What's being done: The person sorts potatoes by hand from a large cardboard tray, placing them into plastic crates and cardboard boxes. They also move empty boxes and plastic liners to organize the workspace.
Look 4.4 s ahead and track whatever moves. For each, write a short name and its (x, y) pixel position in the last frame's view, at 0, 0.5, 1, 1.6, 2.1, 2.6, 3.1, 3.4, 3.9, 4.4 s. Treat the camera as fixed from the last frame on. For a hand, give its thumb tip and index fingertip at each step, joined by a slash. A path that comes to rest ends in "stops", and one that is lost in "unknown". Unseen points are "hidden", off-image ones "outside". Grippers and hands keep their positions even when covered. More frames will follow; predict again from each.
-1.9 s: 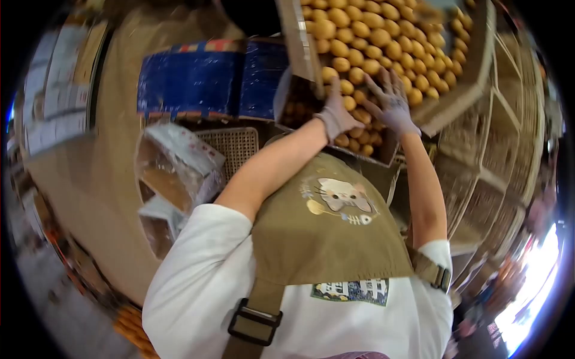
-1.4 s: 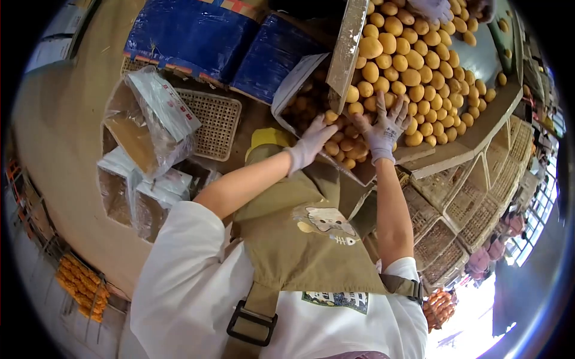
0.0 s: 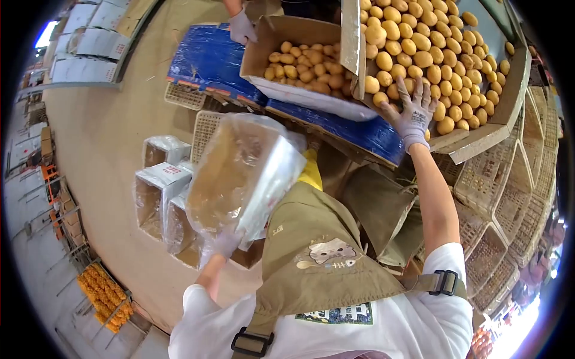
plastic-lined cardboard box: (243, 178) (308, 144) (351, 139) (357, 143) stops
yellow-brown potato: hidden hidden hidden hidden hidden hidden (433, 113) (497, 183) hidden hidden
left hand: (245, 229)/(237, 222) (260, 189)/(264, 177) (315, 149)/(325, 146) (372, 102)/(398, 110) (380, 99)/(400, 108) (377, 91)/(398, 117) (382, 86)/(412, 114) (379, 86)/(409, 112) (381, 86)/(411, 111) (372, 86)/(409, 109)
right hand: (382, 103)/(398, 77) (383, 103)/(399, 77) (383, 104)/(400, 79) (394, 132)/(407, 109) (389, 141)/(400, 121) (438, 126)/(446, 120) (422, 126)/(424, 116) (484, 193)/(496, 182) (478, 228)/(494, 221) (425, 152)/(432, 134)

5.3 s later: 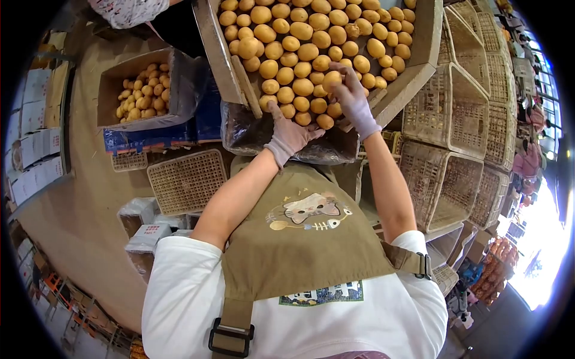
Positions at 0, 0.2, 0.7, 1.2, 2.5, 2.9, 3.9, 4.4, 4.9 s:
oval yellow potato: (332, 81) (333, 90) (344, 114) (342, 118) (430, 116) (454, 253) hidden hidden hidden
left hand: (267, 100)/(308, 98) (266, 100)/(309, 102) (265, 100)/(314, 100) (266, 100)/(313, 100) (267, 100)/(307, 101) (273, 95)/(313, 99) (268, 98)/(308, 99) (270, 102)/(284, 101) (273, 101)/(301, 102)
right hand: (335, 83)/(333, 71) (348, 89)/(333, 78) (332, 115)/(337, 102) (359, 103)/(335, 104) (430, 128)/(421, 111) (461, 191)/(459, 183) (389, 178)/(399, 167) (326, 120)/(330, 104) (325, 121)/(322, 108)

